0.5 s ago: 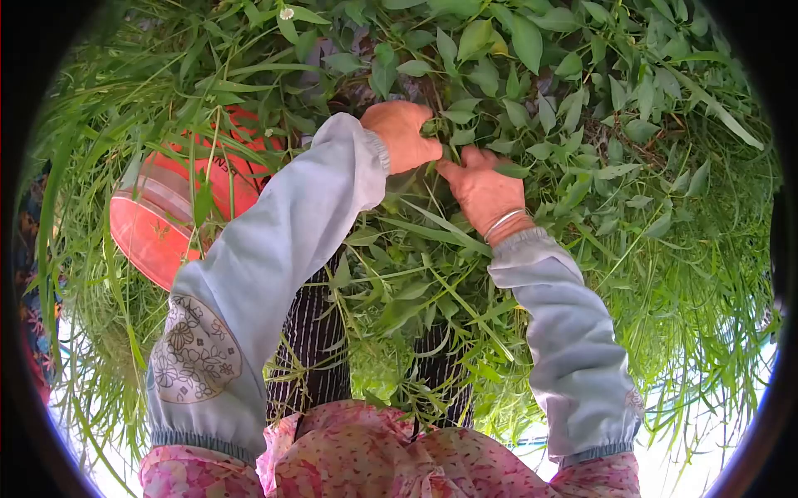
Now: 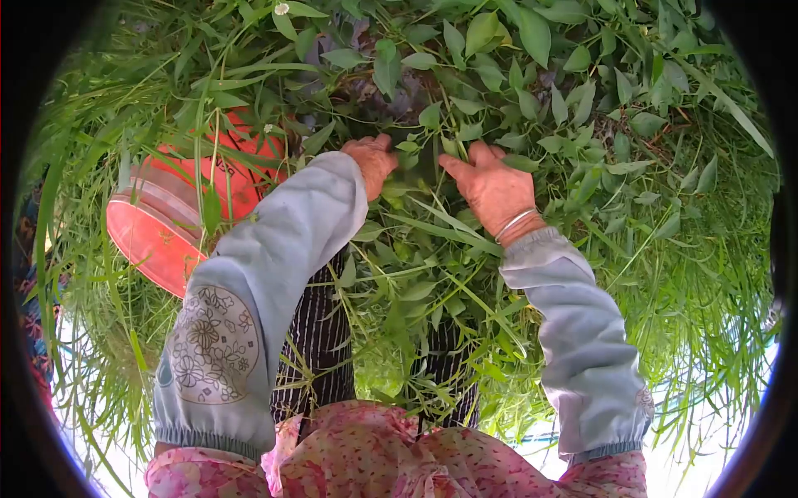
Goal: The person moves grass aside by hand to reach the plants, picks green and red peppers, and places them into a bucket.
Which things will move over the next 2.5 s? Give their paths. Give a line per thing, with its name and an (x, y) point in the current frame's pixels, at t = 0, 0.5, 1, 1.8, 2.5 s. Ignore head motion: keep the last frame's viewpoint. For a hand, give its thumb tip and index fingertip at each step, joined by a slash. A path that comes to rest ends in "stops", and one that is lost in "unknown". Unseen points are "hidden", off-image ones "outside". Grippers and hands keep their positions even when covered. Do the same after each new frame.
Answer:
green pepper: hidden hidden hidden (353, 200) (336, 184)
left hand: (373, 172)/(387, 164) (370, 195)/(373, 186) (356, 207)/(362, 190) (347, 206)/(357, 190) (355, 202)/(352, 181)
right hand: (471, 179)/(446, 160) (438, 201)/(429, 192) (395, 208)/(389, 203) (404, 214)/(391, 201) (388, 223)/(386, 206)

